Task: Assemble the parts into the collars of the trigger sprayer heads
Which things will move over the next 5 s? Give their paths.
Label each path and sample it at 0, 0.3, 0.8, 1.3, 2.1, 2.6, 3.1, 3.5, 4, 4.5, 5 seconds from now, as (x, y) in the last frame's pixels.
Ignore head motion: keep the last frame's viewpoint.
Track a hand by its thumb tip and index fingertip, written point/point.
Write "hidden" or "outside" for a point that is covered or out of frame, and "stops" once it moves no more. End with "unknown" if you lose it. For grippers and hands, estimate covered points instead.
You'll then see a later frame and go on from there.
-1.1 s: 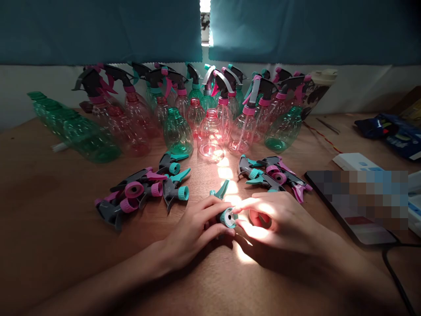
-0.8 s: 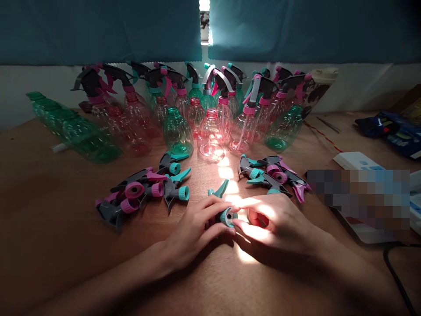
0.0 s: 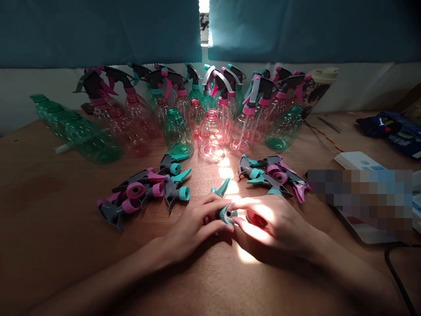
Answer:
teal and gray trigger sprayer head: (224, 208) (224, 209) (224, 209) (224, 208) (224, 210) (222, 208) (218, 199) (160, 169) (169, 173) stops
teal and gray trigger sprayer head: (247, 167) (247, 167) (247, 167) (247, 167) (247, 167) (247, 167) (247, 167) (247, 167) (247, 167) (238, 178) (229, 190)
left hand: (231, 226)/(242, 208) (232, 227)/(241, 212) (231, 229)/(243, 211) (232, 226)/(241, 209) (233, 229)/(239, 211) (227, 221)/(236, 209) (217, 214)/(226, 199) (163, 189)/(169, 165) (232, 189)/(242, 188) unknown
right hand: (239, 220)/(231, 211) (239, 222)/(232, 220) (237, 223)/(230, 222) (238, 219)/(233, 215) (238, 221)/(233, 216) (235, 216)/(234, 216) (245, 202)/(247, 204) (231, 216)/(234, 217) (228, 221)/(239, 234) (230, 220)/(240, 234) (251, 184)/(247, 172)

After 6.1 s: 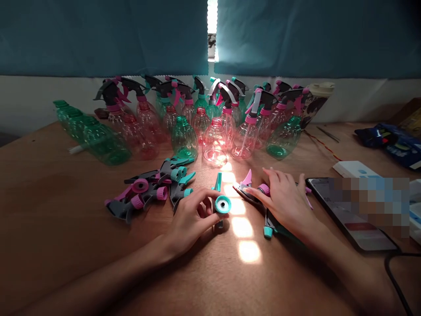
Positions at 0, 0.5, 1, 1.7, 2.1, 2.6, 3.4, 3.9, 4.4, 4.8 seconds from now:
teal and gray trigger sprayer head: (220, 204) (220, 202) (218, 204) (220, 205) (223, 206) (224, 208) (222, 204) (229, 210) stops
pink and gray trigger sprayer head: (285, 181) (276, 178) stops
teal and gray trigger sprayer head: (272, 221) (272, 207) (280, 199) stops
left hand: (224, 215)/(223, 202) (224, 212)/(222, 200) (219, 214)/(223, 203) (216, 214)/(225, 202) (218, 216)/(229, 204) (225, 220)/(232, 213) (222, 214)/(228, 207) (226, 222)/(235, 212) (223, 219)/(234, 207) (226, 220)/(235, 208)
right hand: (248, 190)/(263, 172) (248, 189)/(256, 173) (230, 223)/(229, 206) (224, 226)/(239, 238) (226, 223)/(241, 237) (233, 219)/(223, 218) (244, 205)/(238, 196) (240, 217)/(225, 215) (243, 216)/(244, 205) (244, 219)/(239, 206)

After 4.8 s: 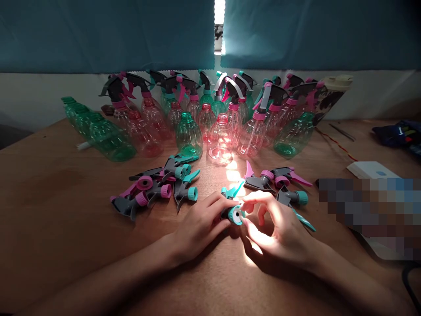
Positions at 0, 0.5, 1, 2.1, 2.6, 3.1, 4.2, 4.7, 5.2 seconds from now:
teal and gray trigger sprayer head: (232, 208) (232, 209) (233, 208) (183, 170) hidden hidden (162, 170) (149, 167) (149, 167)
pink and gray trigger sprayer head: (257, 182) (257, 182) (257, 182) (257, 182) (257, 182) (257, 182) (257, 182) (257, 182) (246, 183)
pink and gray trigger sprayer head: (125, 205) (125, 205) (125, 205) (125, 205) (125, 205) (125, 205) (109, 210) (119, 211) (119, 211)
pink and gray trigger sprayer head: (143, 180) (143, 180) (143, 180) hidden hidden (132, 179) hidden (135, 166) (135, 166)
pink and gray trigger sprayer head: (156, 192) (156, 192) (156, 192) hidden hidden (162, 212) (165, 203) stops
teal and gray trigger sprayer head: (182, 190) (182, 190) (182, 190) (182, 190) (183, 192) (188, 196) (192, 191) stops
left hand: (231, 220)/(240, 208) (232, 220)/(243, 208) (231, 219)/(242, 204) (195, 185)/(194, 166) (186, 200)/(185, 169) (185, 201)/(186, 183) (168, 183)/(166, 171) (189, 191)/(186, 178) unknown
right hand: (250, 220)/(245, 207) (247, 221)/(239, 199) (245, 217)/(251, 196) (241, 222)/(240, 217) (235, 231)/(241, 235) (232, 236)/(243, 240) (235, 227)/(252, 241) (233, 231)/(244, 243) (276, 188)/(276, 201)

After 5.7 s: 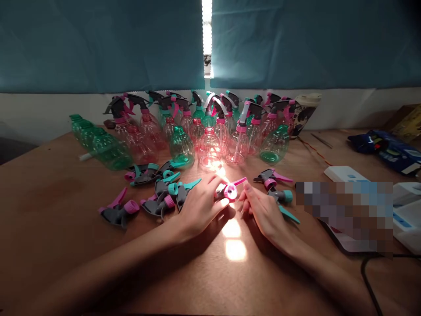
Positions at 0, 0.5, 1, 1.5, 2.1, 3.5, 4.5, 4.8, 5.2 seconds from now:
pink and gray trigger sprayer head: (226, 190) (219, 205) (219, 208) (222, 211) (222, 212) (218, 208) stops
left hand: (227, 198)/(227, 192) (219, 216)/(220, 204) (218, 217)/(223, 207) (220, 221)/(225, 210) (220, 223)/(227, 213) (220, 217)/(226, 208) (220, 214)/(223, 203) stops
right hand: (245, 188)/(242, 205) (215, 228)/(223, 212) (209, 235)/(222, 223) (221, 223)/(224, 222) (227, 229)/(229, 232) (227, 218)/(221, 219) (231, 215)/(218, 215) (229, 217)/(216, 210) (230, 217)/(228, 216)

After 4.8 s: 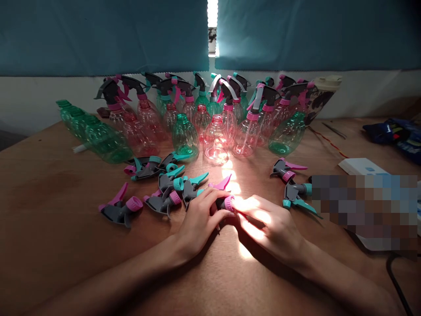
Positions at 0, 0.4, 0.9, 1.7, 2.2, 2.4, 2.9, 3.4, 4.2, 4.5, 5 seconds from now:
pink and gray trigger sprayer head: (224, 200) (225, 201) (223, 200) (224, 199) (232, 208) (235, 213) (236, 213) (235, 212) (235, 213) (235, 214) (236, 209)
left hand: (230, 211)/(233, 198) (230, 211)/(234, 200) (229, 212)/(230, 202) (226, 210)/(227, 200) (232, 222)/(239, 210) (233, 226)/(240, 215) (237, 227)/(243, 214) (237, 226)/(244, 212) (237, 225)/(243, 214) (238, 227)/(242, 220) (236, 221)/(243, 214)
right hand: (243, 214)/(228, 207) (243, 214)/(242, 214) (249, 197)/(250, 195) (242, 200)/(244, 208) (237, 216)/(236, 202) (242, 211)/(238, 195) (261, 224)/(249, 205) (252, 229)/(242, 203) (253, 226)/(244, 195) (252, 227)/(240, 202) (247, 219)/(245, 195)

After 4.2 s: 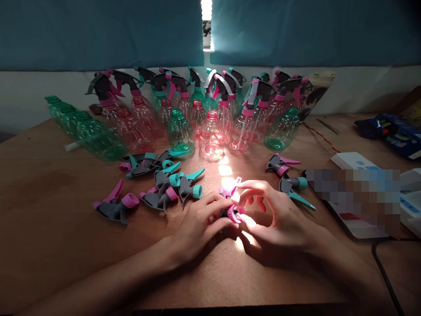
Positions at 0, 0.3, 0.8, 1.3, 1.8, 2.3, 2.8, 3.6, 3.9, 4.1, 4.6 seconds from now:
pink and gray trigger sprayer head: (230, 207) (230, 208) (231, 203) (230, 205) (186, 180) (136, 191) (131, 192) (123, 194) stops
pink and gray trigger sprayer head: (277, 163) (277, 163) (277, 163) (277, 163) (277, 163) (277, 163) (277, 163) (247, 176) (230, 200) (230, 205) (241, 200)
left hand: (232, 219)/(238, 208) (233, 220)/(237, 214) (231, 215)/(238, 208) (231, 217)/(237, 212) (186, 193)/(190, 172) (137, 208)/(143, 183) (171, 218)/(172, 187) (196, 215)/(195, 184) (191, 215)/(192, 192) (216, 218)/(217, 203) (249, 217)/(244, 212)
right hand: (247, 219)/(238, 189) (247, 220)/(235, 196) (242, 213)/(240, 189) (242, 217)/(234, 196) (255, 203)/(268, 179) (234, 209)/(238, 195) (251, 195)/(252, 183) (231, 202)/(233, 185) (228, 234)/(220, 199) (245, 235)/(235, 199) (275, 196)/(274, 182)

